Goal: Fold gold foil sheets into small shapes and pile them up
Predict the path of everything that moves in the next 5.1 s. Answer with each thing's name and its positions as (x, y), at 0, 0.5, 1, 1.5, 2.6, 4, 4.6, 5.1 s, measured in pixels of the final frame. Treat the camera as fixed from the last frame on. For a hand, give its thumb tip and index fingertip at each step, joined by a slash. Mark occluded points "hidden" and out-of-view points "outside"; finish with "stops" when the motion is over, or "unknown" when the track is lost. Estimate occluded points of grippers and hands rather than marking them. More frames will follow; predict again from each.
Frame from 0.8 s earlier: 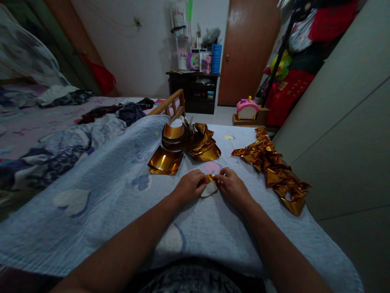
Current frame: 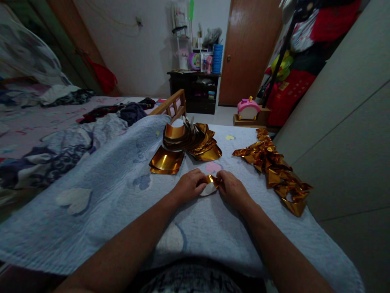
left hand: (205, 185)/(207, 185) (194, 187)/(203, 186) (201, 187)/(203, 189) (201, 189)/(205, 191) (201, 186)/(202, 187) (207, 185)/(205, 182) (209, 182)/(208, 185) (212, 184)/(210, 190)
right hand: (220, 183)/(215, 179) (218, 184)/(212, 185) (218, 184)/(212, 184) (218, 184)/(213, 186) (218, 183)/(212, 185) (219, 181)/(218, 182) (214, 184)/(217, 187) (211, 186)/(216, 189)

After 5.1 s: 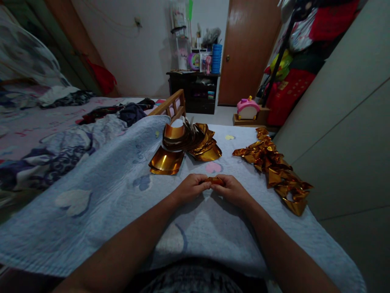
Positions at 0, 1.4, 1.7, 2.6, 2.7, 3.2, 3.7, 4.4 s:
left hand: (212, 184)/(210, 190) (210, 187)/(206, 191) (209, 187)/(205, 191) (209, 186)/(204, 190) (209, 185)/(203, 190) (211, 184)/(206, 189) (210, 178)/(208, 180) (206, 175)/(206, 175)
right hand: (211, 186)/(216, 189) (216, 188)/(221, 194) (216, 188)/(222, 195) (218, 189)/(221, 198) (218, 188)/(220, 197) (214, 185)/(215, 186) (214, 184)/(214, 178) (216, 183)/(214, 174)

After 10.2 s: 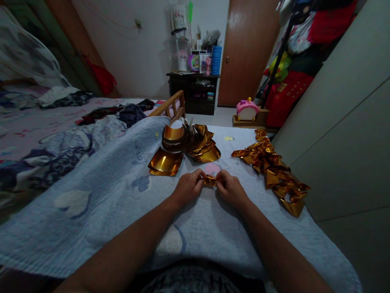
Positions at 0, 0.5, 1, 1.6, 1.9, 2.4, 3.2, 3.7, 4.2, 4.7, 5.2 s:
small folded gold foil piece: (209, 181) (209, 180) (209, 179) (212, 185) (212, 187) (213, 180) (213, 180) (214, 179) (212, 179) (213, 178) (222, 166)
left hand: (203, 181)/(205, 180) (202, 180)/(205, 180) (203, 179)/(206, 179) (209, 190)/(212, 186) (209, 188)/(206, 185) (205, 183)/(204, 180) (207, 182)/(204, 183) (208, 180)/(204, 181) (207, 182)/(202, 181) (206, 180)/(203, 179) (204, 173)/(203, 166)
right hand: (217, 183)/(217, 182) (217, 182)/(217, 183) (218, 181)/(218, 182) (219, 185)/(220, 187) (219, 180)/(218, 183) (222, 181)/(221, 181) (222, 179)/(223, 182) (220, 181)/(223, 181) (220, 179)/(220, 182) (222, 179)/(223, 177) (231, 171)/(233, 170)

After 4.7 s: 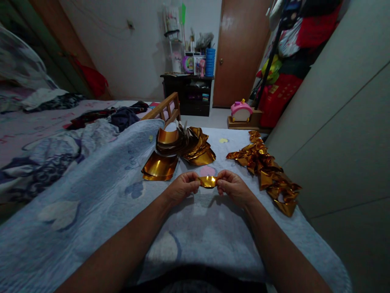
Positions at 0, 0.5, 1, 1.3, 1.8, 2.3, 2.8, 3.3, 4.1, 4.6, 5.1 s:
small folded gold foil piece: (208, 181) (216, 169) (260, 161) hidden hidden hidden hidden hidden hidden hidden hidden
left hand: (201, 184)/(198, 183) (199, 178)/(198, 170) (197, 176)/(196, 172) (197, 178)/(196, 176) (198, 181)/(199, 182) (177, 166)/(181, 163) (177, 170)/(173, 162) (172, 169)/(174, 171) (173, 168)/(172, 172) stops
right hand: (217, 183)/(218, 180) (226, 174)/(228, 173) (259, 166)/(262, 170) (258, 168)/(259, 169) (255, 167)/(253, 162) (251, 166)/(249, 161) (231, 176)/(226, 175) stops

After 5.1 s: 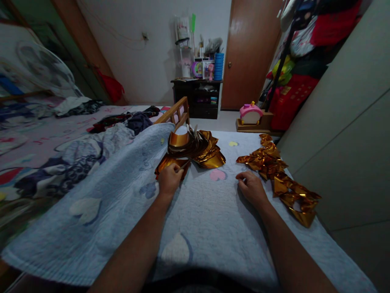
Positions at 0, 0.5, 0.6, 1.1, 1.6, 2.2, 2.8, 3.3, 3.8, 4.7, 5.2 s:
flat gold foil sheet: (172, 165) (173, 160) (178, 158) (215, 174) (228, 184) (223, 197) (219, 197) (221, 194) (227, 186) (221, 193) (224, 194)
left hand: (181, 170)/(181, 172) (183, 165)/(181, 170) (185, 165)/(183, 170) (212, 188)/(214, 191) (226, 207)/(221, 197) (209, 179)/(207, 178) (202, 175)/(204, 176) (203, 175)/(202, 169) (212, 188)/(214, 172) (214, 195)/(218, 198) (214, 194)/(213, 194)
right hand: (241, 181)/(236, 180) (240, 181)/(235, 180) (239, 181)/(235, 180) (231, 174)/(229, 172) (232, 180)/(232, 174) (227, 190)/(224, 182) (225, 193)/(222, 190) (227, 187)/(228, 188) (231, 183)/(231, 178) (229, 196)/(225, 196) (231, 192)/(232, 193)

